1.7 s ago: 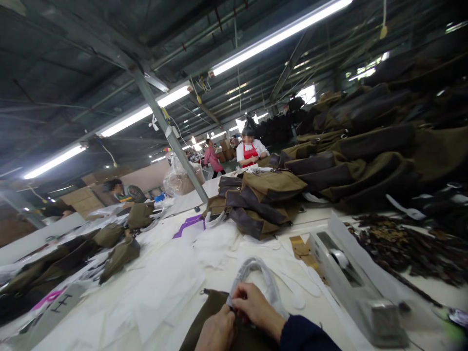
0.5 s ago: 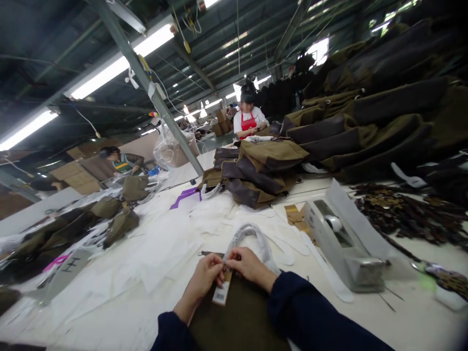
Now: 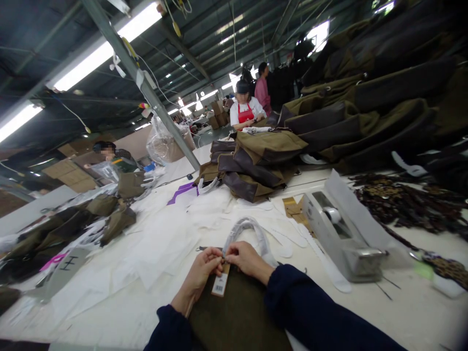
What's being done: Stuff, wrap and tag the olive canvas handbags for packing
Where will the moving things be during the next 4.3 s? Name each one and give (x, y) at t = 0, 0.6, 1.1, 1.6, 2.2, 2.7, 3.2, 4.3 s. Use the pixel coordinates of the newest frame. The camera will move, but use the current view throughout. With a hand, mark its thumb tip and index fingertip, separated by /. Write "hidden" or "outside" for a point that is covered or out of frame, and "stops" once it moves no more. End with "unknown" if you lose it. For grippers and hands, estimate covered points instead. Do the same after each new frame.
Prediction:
olive canvas handbag: (234, 312) (235, 314) (234, 314) (234, 314) (234, 313) (238, 305) (263, 314) (272, 300)
left hand: (224, 258)/(221, 257) (226, 258)/(223, 258) (226, 257)/(223, 258) (226, 257)/(223, 259) (228, 257)/(225, 260) (196, 274)/(191, 265) (211, 309)/(208, 300) (226, 314)/(228, 291)
right hand: (228, 260)/(227, 261) (229, 260)/(226, 262) (228, 258)/(226, 260) (228, 258)/(228, 261) (230, 259)/(229, 262) (295, 278)/(291, 269) (308, 268)/(303, 252) unknown

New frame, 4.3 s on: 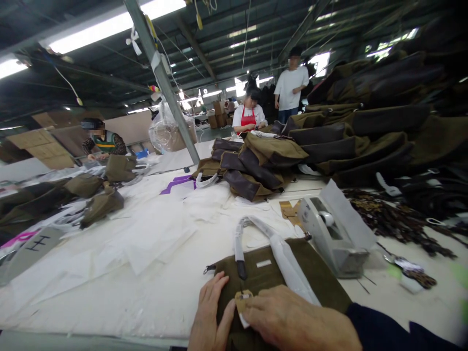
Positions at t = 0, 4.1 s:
olive canvas handbag: (271, 288) (256, 295)
left hand: (226, 299)/(229, 279) (246, 330)/(244, 333)

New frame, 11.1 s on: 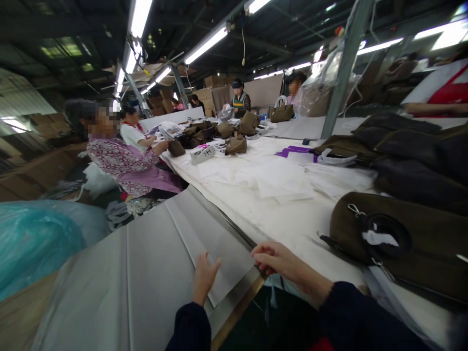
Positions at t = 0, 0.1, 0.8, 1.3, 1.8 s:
grey wrapping paper sheet: (150, 278) (150, 278) (148, 269) (140, 273) (133, 269)
right hand: (255, 258)/(254, 260) (252, 265)/(251, 267) (252, 279)/(249, 279) (227, 248)/(231, 253) (243, 255)/(243, 259)

